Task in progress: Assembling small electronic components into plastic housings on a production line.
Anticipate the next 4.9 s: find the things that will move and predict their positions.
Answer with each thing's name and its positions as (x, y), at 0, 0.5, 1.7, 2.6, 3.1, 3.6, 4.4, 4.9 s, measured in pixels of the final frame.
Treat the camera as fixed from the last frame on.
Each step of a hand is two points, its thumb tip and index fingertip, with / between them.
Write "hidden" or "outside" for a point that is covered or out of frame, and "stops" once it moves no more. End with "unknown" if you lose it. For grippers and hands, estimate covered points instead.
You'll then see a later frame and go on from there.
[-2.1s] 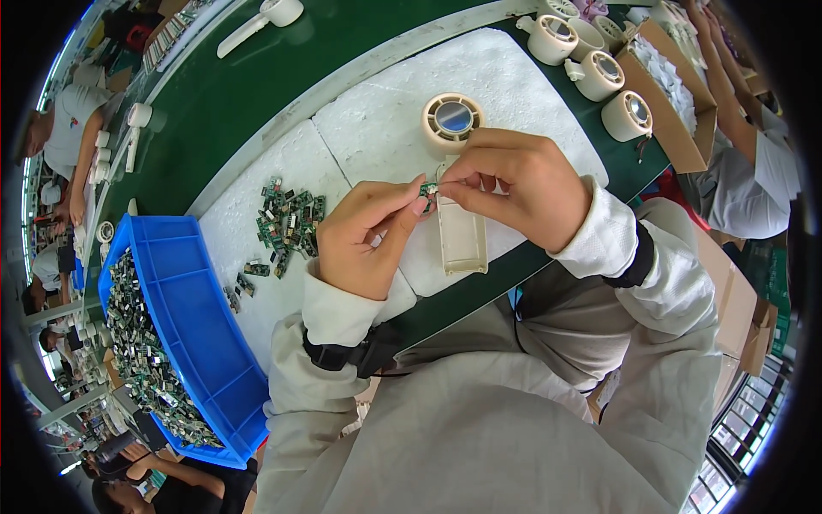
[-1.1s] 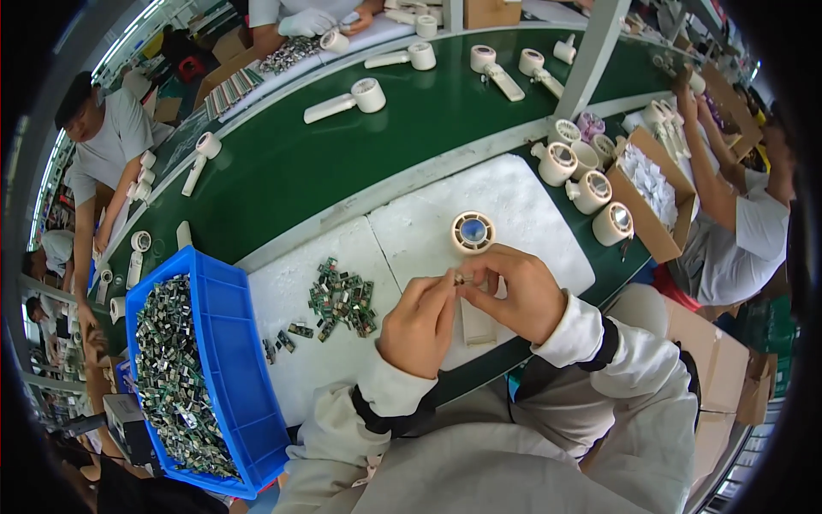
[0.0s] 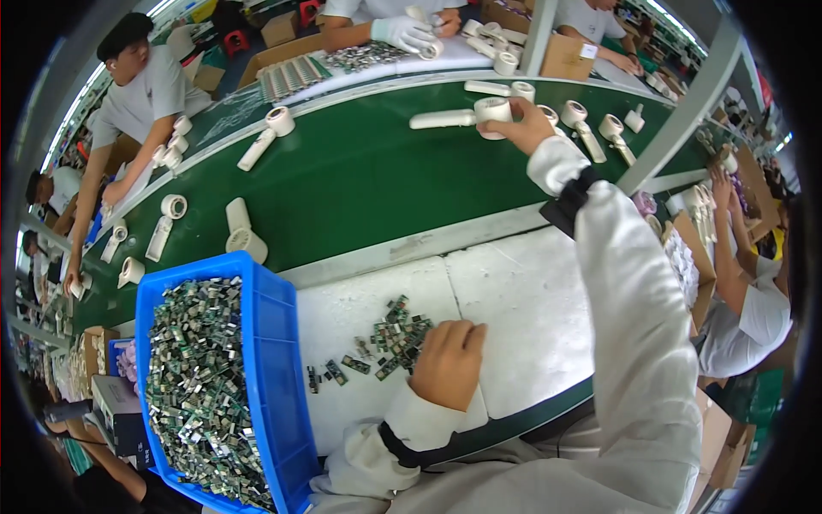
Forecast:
cream handheld fan housing: (469, 117) (563, 357) (551, 332) (560, 342) (559, 343) (565, 346) (558, 337) (550, 338)
small green circuit board: hidden (466, 344) (525, 418) (506, 336) (509, 337) (522, 342) (507, 333) (512, 333)
left hand: (471, 348)/(482, 328) (471, 341)/(476, 331) (510, 418)/(523, 401) (509, 351)/(511, 324) (515, 357)/(517, 333) (512, 351)/(522, 330) (499, 348)/(505, 329) (502, 344)/(510, 322)
right hand: (484, 130)/(504, 108) (544, 319)/(570, 305) (527, 371)/(516, 358) (529, 359)/(525, 345) (530, 348)/(531, 339) (532, 354)/(533, 345) (531, 352)/(537, 341) (532, 363)/(525, 353)

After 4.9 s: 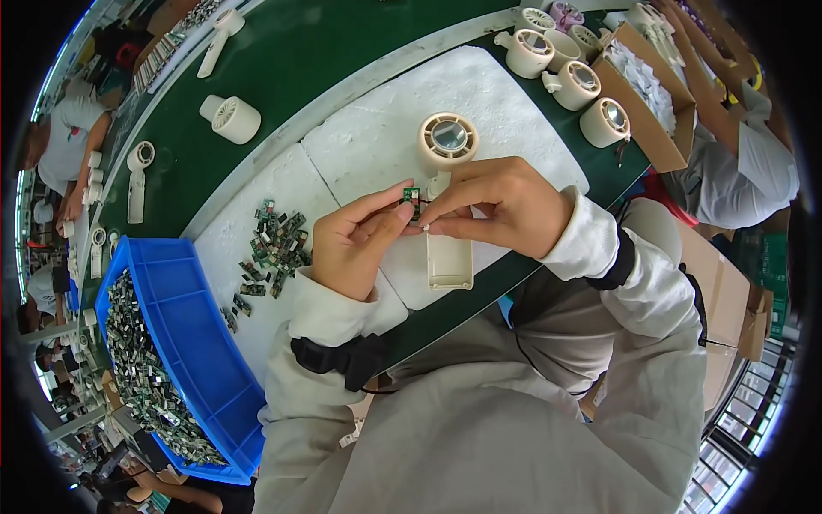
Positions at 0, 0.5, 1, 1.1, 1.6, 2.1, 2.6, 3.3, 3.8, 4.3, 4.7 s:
cream handheld fan housing: (448, 190) (451, 188) (452, 190) (455, 191) (432, 189) (426, 152) outside stops
cream handheld fan housing: (230, 117) (230, 117) (230, 117) (230, 117) (230, 117) (230, 117) (284, 56) (416, 176) (471, 170) (464, 165) (482, 155)
small green circuit board: (412, 197) (425, 202) (427, 204) (429, 203) (408, 188) (393, 179) hidden hidden hidden hidden hidden
small green circuit board: hidden hidden hidden hidden hidden hidden hidden hidden (362, 169) (328, 191) (312, 176)
left hand: (400, 214)/(406, 184) (414, 219)/(422, 189) (414, 223)/(422, 192) (416, 222)/(424, 191) (397, 209)/(403, 172) (383, 211)/(376, 181) (314, 225)/(312, 205) (295, 226)/(295, 204) (358, 187)/(361, 165) (334, 199)/(326, 176) (321, 198)/(311, 180)
right hand: (444, 229)/(428, 219) (459, 212)/(446, 201) (462, 209)/(452, 198) (462, 209)/(455, 198) (422, 228)/(426, 186) (431, 237)/(413, 156) (322, 90)/(324, 38) (480, 190)/(449, 131) (486, 164)/(439, 117) (471, 173)/(450, 110) (475, 131)/(475, 103)

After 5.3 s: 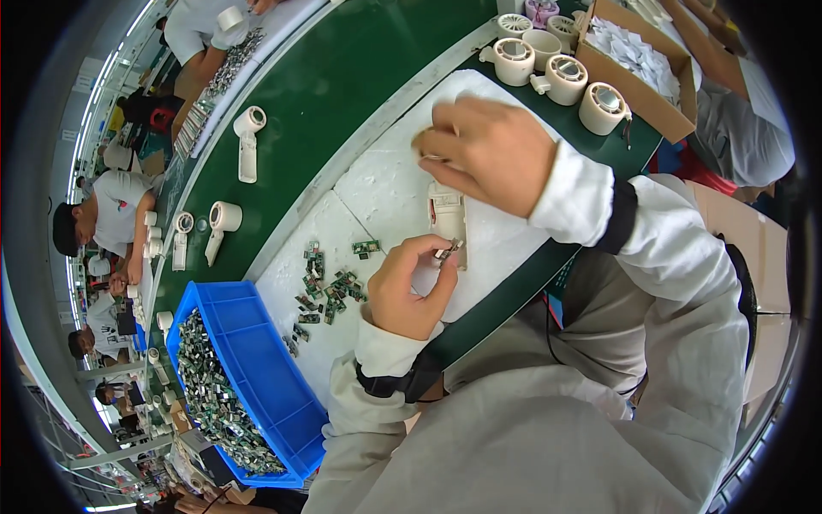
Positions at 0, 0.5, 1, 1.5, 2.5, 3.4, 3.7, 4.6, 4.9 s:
cream handheld fan housing: (446, 199) (446, 188) (444, 192) (450, 190) (450, 214) (439, 213) (426, 218) (431, 225) (410, 223)
small green circuit board: (446, 252) (460, 266) (466, 267) (406, 221) (416, 237) (427, 226) (431, 227) (444, 238) (429, 225)
left hand: (448, 261)/(441, 243) (466, 275)/(460, 259) (468, 276)/(463, 260) (410, 232)/(401, 206) (430, 246)/(416, 228) (424, 241)/(420, 212) (428, 246)/(423, 219) (436, 255)/(441, 234) (424, 245)/(424, 221)
right hand: (434, 168)/(426, 131) (467, 227)/(452, 213) (449, 220)/(446, 211) (450, 213)/(441, 205) (453, 242)/(444, 229) (461, 231)/(455, 218) (459, 227)/(456, 215) (461, 236)/(454, 224) (459, 232)/(446, 221)

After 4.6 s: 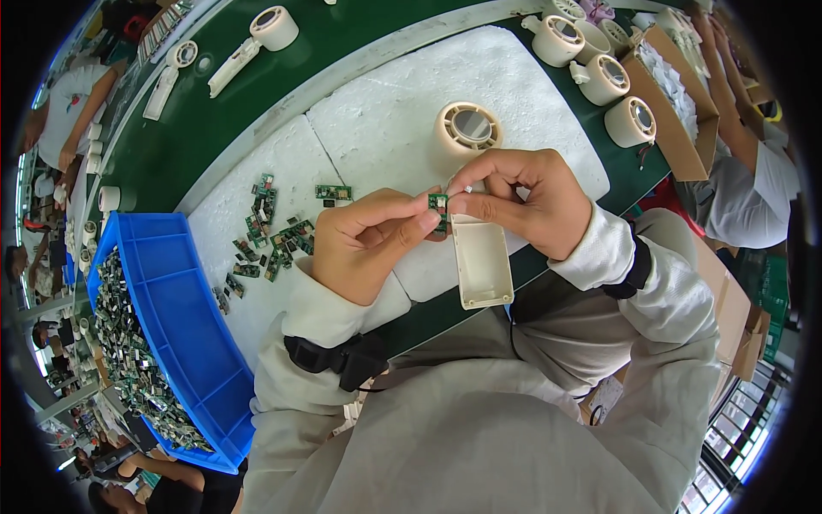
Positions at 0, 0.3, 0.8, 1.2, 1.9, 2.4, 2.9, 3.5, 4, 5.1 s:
cream handheld fan housing: (475, 195) (465, 189) (476, 193) (475, 193) (485, 180) (427, 159) outside outside hidden hidden
cream handheld fan housing: (254, 45) (254, 45) (254, 45) (254, 45) (254, 45) (254, 45) (254, 45) outside (478, 216) (458, 182)
small green circuit board: (438, 206) (423, 186) (438, 195) (439, 196) (417, 178) (405, 163) hidden hidden hidden hidden
small green circuit board: hidden hidden hidden hidden hidden hidden hidden hidden (366, 182) (329, 231)
left hand: (425, 225)/(435, 200) (412, 209)/(416, 179) (426, 215)/(430, 185) (426, 217)/(432, 188) (408, 203)/(416, 170) (389, 192)/(384, 162) (363, 187)/(358, 171) (339, 190)/(330, 167) (310, 182)/(328, 153) (336, 247)/(333, 222)
right hand: (460, 209)/(453, 192) (463, 205)/(450, 187) (480, 201)/(471, 192) (474, 197)/(471, 183) (437, 200)/(443, 186) (438, 227)/(431, 135) outside (412, 4)/outside (501, 171)/(458, 127) (428, 203)/(438, 190)

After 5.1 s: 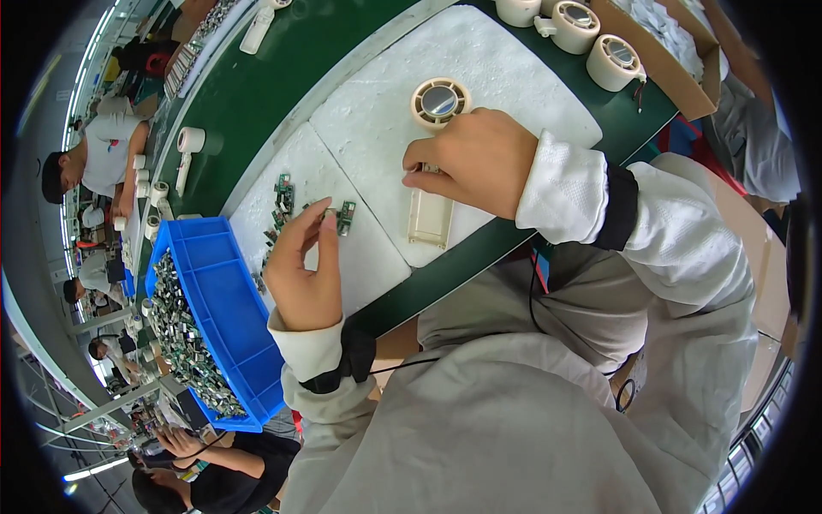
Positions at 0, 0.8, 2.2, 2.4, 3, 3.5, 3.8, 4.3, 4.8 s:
cream handheld fan housing: (435, 154) (401, 151) (376, 153) (369, 156) (376, 147) (324, 155) (321, 149) (317, 152) (272, 164)
small green circuit board: (333, 213) (404, 177) (424, 176) (425, 181) (425, 183) (418, 174) (418, 171) (429, 180) (397, 157)
left hand: (339, 226)/(336, 206) (416, 186)/(411, 157) (417, 194)/(420, 167) (415, 200)/(422, 174) (417, 201)/(424, 174) (409, 187)/(417, 163) (412, 189)/(414, 164) (422, 201)/(421, 174) (398, 184)/(392, 156)
right hand: (413, 177)/(425, 166) (449, 176)/(435, 163) (452, 181)/(447, 164) (458, 180)/(451, 166) (450, 181)/(439, 168) (456, 178)/(438, 170) (457, 173)/(447, 158) (459, 176)/(449, 164) (432, 209)/(415, 160)

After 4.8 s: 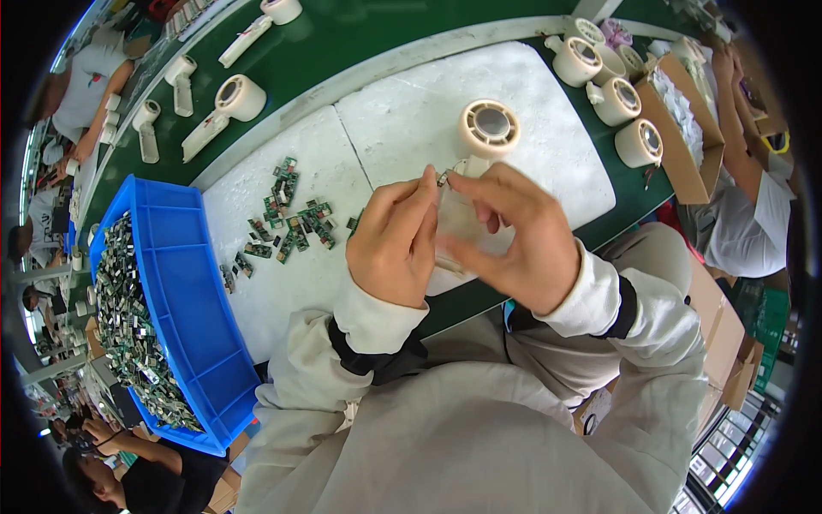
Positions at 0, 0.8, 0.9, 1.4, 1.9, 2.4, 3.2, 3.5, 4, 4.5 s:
cream handheld fan housing: (475, 173) outside outside outside hidden hidden hidden hidden hidden hidden
cream handheld fan housing: (224, 116) (224, 116) (224, 116) (239, 89) (531, 199) (514, 163) (505, 167) (506, 186) (512, 196) (519, 197)
small green circuit board: hidden hidden hidden hidden (370, 176) (471, 223) (436, 176) (455, 188) (463, 195) (463, 205)
left hand: (432, 206)/(438, 176) (384, 228)/(384, 213) (385, 230)/(385, 215) (406, 233)/(410, 215) (385, 192)/(382, 169) (465, 235)/(475, 204) (434, 189)/(433, 161) (446, 201)/(451, 176) (449, 209)/(459, 184) (448, 216)/(460, 195)
right hand: (463, 240)/(462, 188) (434, 55)/(437, 15) (385, 63)/(385, 22) (297, 91)/(299, 48) (521, 158)/(494, 110) (483, 197)/(464, 179) (475, 185)/(471, 172) (478, 205)/(474, 191) (483, 216)/(481, 202) (486, 218)/(483, 206)

